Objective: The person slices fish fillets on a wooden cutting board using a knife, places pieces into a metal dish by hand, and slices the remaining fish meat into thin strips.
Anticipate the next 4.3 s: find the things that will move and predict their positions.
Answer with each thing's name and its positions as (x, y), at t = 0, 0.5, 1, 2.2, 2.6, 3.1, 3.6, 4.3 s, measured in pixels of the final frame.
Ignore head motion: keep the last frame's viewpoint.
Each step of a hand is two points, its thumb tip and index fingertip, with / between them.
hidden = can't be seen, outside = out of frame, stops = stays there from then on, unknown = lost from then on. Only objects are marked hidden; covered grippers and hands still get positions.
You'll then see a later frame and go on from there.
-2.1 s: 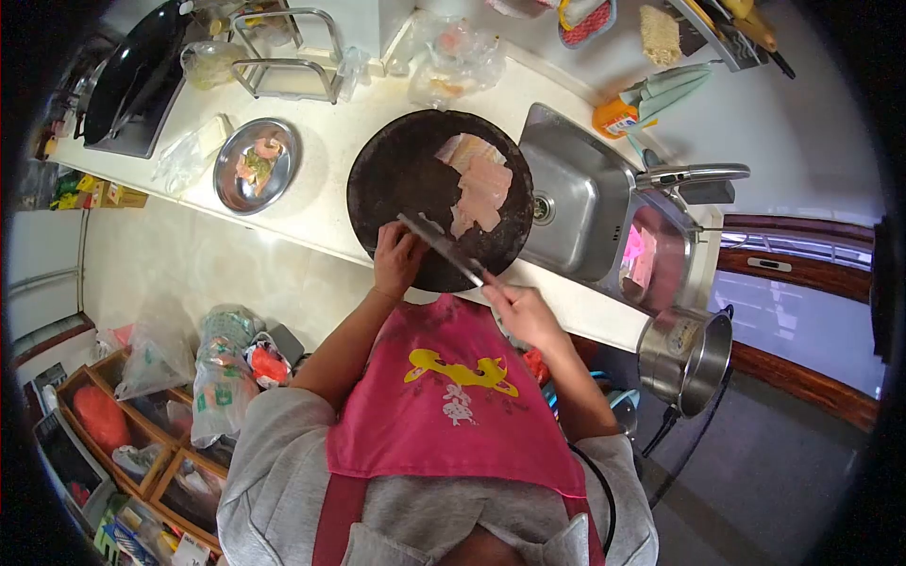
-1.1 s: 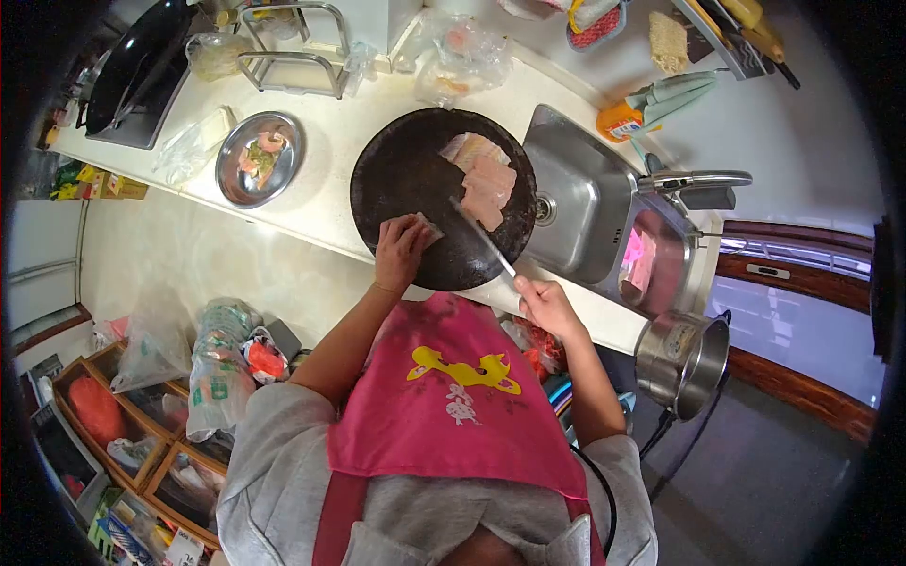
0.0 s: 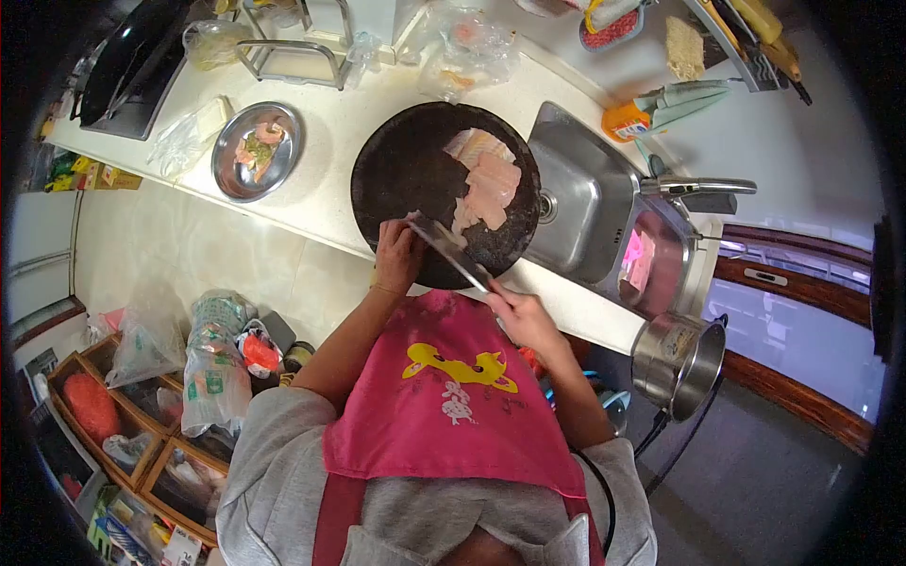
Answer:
steel cleaver: (449, 249) (438, 255) (393, 203) (431, 241) (446, 251) (404, 230) (478, 230) (382, 200)
right hand: (488, 299)/(491, 287) (475, 307)/(478, 288) (431, 251)/(436, 238) (469, 285)/(472, 281) (484, 303)/(485, 303) (442, 272)/(448, 254) (508, 280)/(508, 307) (419, 243)/(423, 230)

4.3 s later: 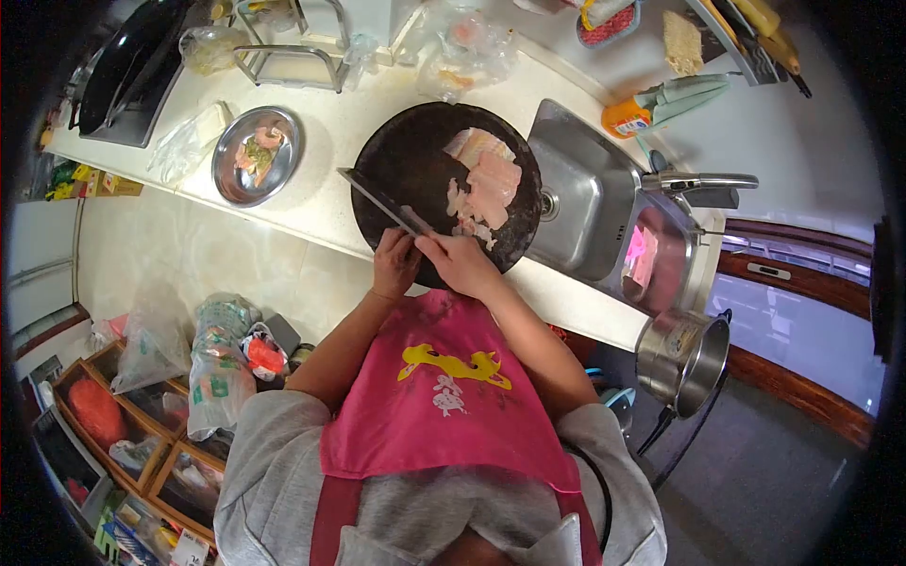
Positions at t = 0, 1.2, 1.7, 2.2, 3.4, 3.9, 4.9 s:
steel cleaver: (382, 202) (360, 177) (437, 208) (420, 198) (431, 219) (440, 218) (523, 231)
small chunk of fish fillet: (413, 222) hidden (429, 234) (434, 233) (428, 230) (431, 233) hidden
left hand: (419, 246)/(419, 232) (422, 245)/(421, 234) (428, 242)/(423, 234) (431, 242)/(429, 232) (428, 237)/(427, 228) (430, 237)/(429, 228) (442, 245)/(443, 237)
right hand: (421, 245)/(424, 231) (406, 217)/(410, 222) (477, 257)/(481, 290) (451, 249)/(452, 272) (468, 269)/(463, 272) (475, 269)/(473, 297) (548, 279)/(530, 303)

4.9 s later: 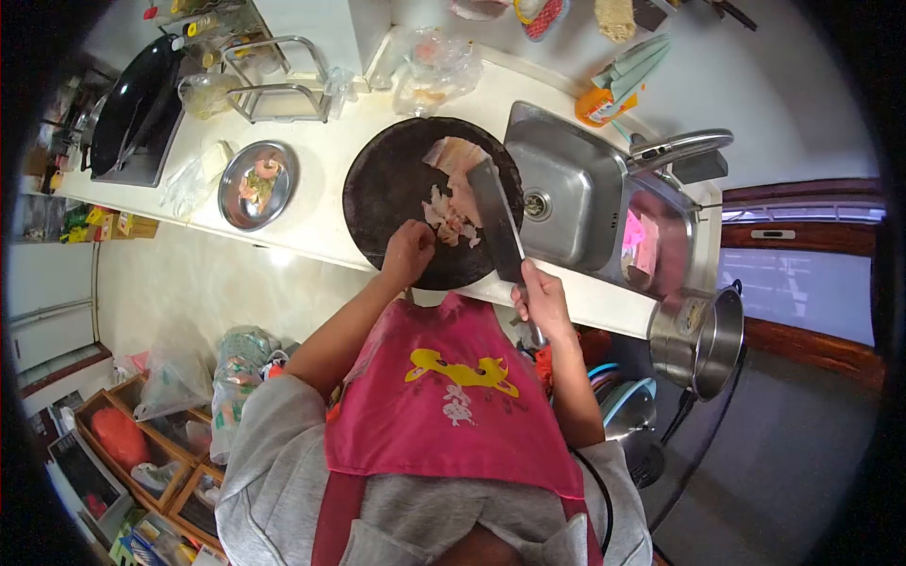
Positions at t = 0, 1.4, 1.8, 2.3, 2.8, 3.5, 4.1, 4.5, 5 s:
steel cleaver: (497, 219) (285, 181) (269, 176) (485, 188) (520, 230) (514, 266) (487, 233) (475, 238) (476, 235)
handful of thin fish slices: (449, 219) (263, 173) (267, 195) stops
rectangular strip of fish fillet: (472, 209) (472, 209) (472, 209) (472, 209) (472, 209) (468, 209) (392, 207) (412, 220) (414, 217)
left hand: (429, 246)/(428, 238) (271, 185)/(252, 157) (255, 204)/(253, 188) (460, 221)/(452, 208) (292, 193)/(291, 190) (472, 214)/(471, 199) (388, 221)/(391, 195) (395, 225)/(403, 201) (434, 231)/(426, 243)
right hand: (527, 261)/(514, 288) (323, 199)/(337, 238) (302, 193)/(323, 227) (515, 238)/(495, 273) (546, 274)/(525, 298) (544, 315)/(545, 333) (514, 281)/(518, 300) (497, 286)/(500, 300) (496, 286)/(498, 293)

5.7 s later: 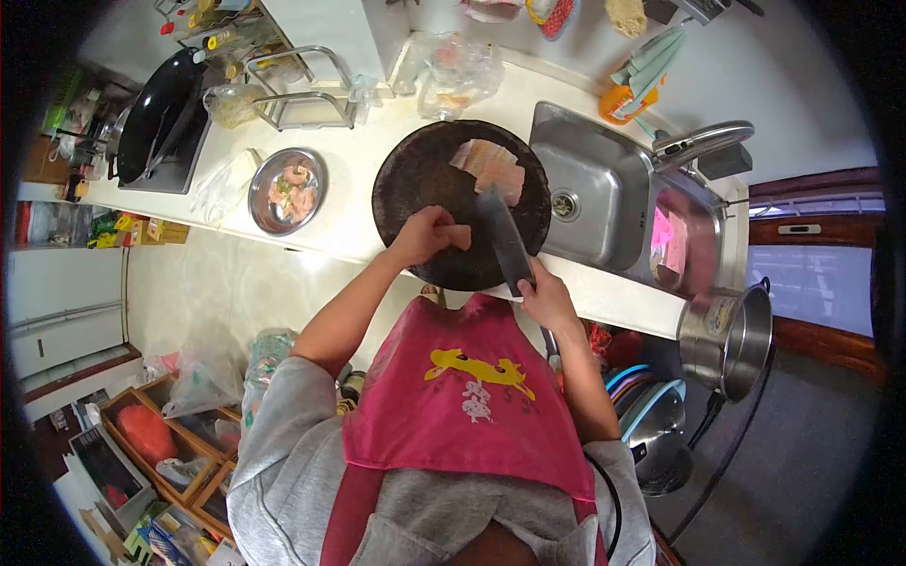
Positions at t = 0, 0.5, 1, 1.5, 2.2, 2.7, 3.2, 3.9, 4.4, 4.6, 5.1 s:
steel cleaver: (504, 239) (492, 241) (453, 245) (413, 193) (490, 244) (511, 254) (498, 245) (452, 249) (434, 230) (496, 241) (447, 244)
rectangular strip of fish fillet: (453, 236) (435, 228) (420, 232) (417, 234) (444, 224) (449, 227) (448, 224) (447, 224) (455, 224) (442, 226) (446, 224)
left hand: (444, 241)/(449, 221) (414, 235)/(413, 227) (416, 236)/(417, 231) (414, 239)/(415, 233) (434, 224)/(444, 216) (448, 241)/(430, 245) (448, 244)/(443, 224) (445, 250)/(450, 231) (444, 251)/(446, 233) (445, 244)/(445, 230) (442, 254)/(447, 240)
right hand: (522, 284)/(529, 260) (511, 282)/(518, 268) (474, 285)/(489, 269) (436, 224)/(446, 211) (506, 287)/(511, 281) (533, 301)/(536, 285) (529, 289)/(524, 294) (484, 290)/(496, 276) (468, 267)/(481, 252) (530, 276)/(530, 287) (484, 282)/(496, 268)

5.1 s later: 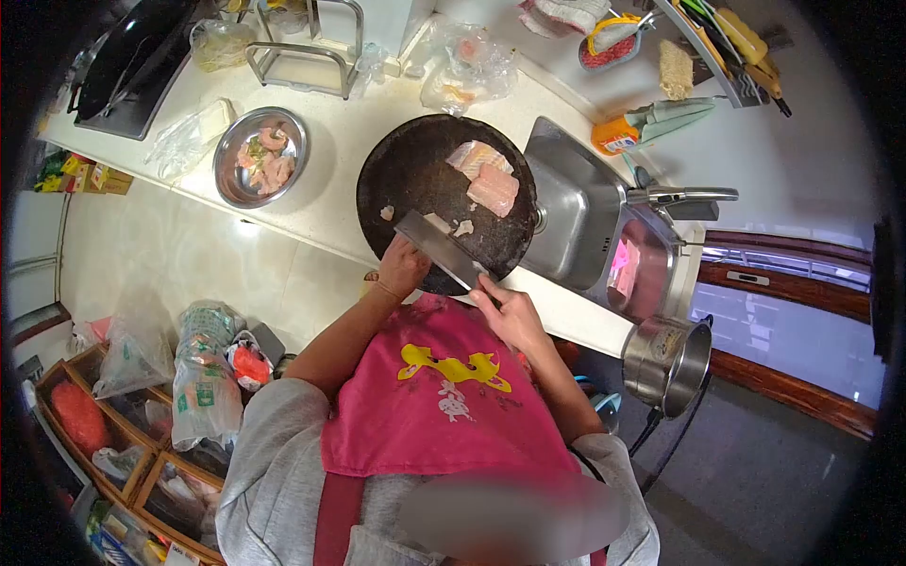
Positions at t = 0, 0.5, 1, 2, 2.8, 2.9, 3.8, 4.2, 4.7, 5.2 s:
steel cleaver: (440, 249) (479, 263) (446, 258) (488, 256) (449, 267) (449, 264) (449, 264) (414, 229) (473, 249) (412, 229)
left hand: (427, 256)/(435, 243) (434, 248)/(436, 235) (427, 252)/(434, 237) (463, 247)/(471, 242) (418, 250)/(423, 238) stops
right hand: (476, 295)/(484, 280) (513, 298)/(511, 308) (481, 305)/(487, 291) (491, 303)/(504, 278) (488, 316)/(492, 301) (487, 313)/(492, 298) (489, 311)/(491, 306) (454, 271)/(459, 258) (508, 295)/(506, 314) (449, 271)/(454, 261)

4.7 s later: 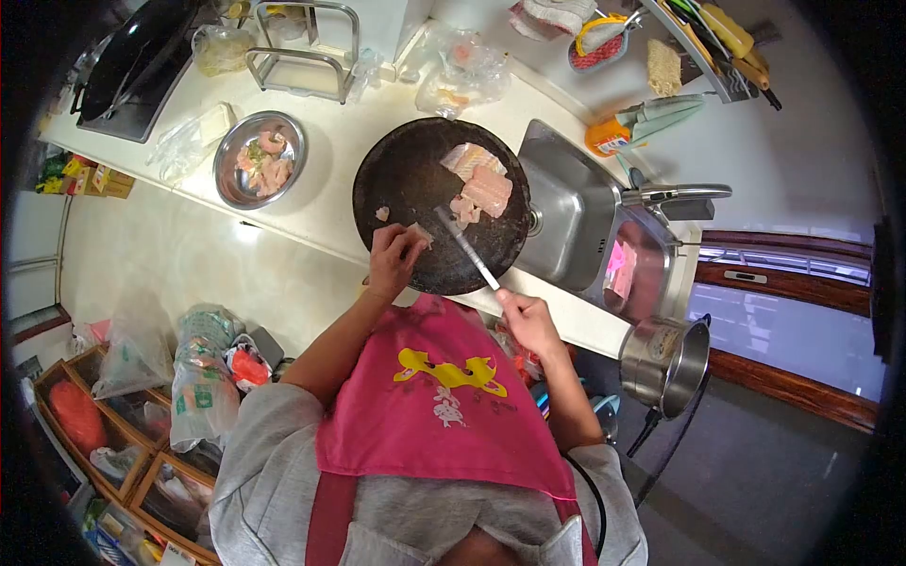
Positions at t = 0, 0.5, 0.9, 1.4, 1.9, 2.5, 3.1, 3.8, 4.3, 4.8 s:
steel cleaver: (466, 248) (406, 228) (482, 253) (421, 247) (478, 245) (396, 206) (438, 257) (475, 260) (440, 255) (442, 256)
right hand: (501, 292)/(500, 312) (443, 269)/(448, 260) (506, 295)/(505, 324) (455, 290)/(459, 279) (506, 290)/(505, 319) (434, 252)/(432, 248) (475, 302)/(477, 323) (502, 290)/(503, 321) (478, 296)/(482, 326) (478, 298)/(482, 327)

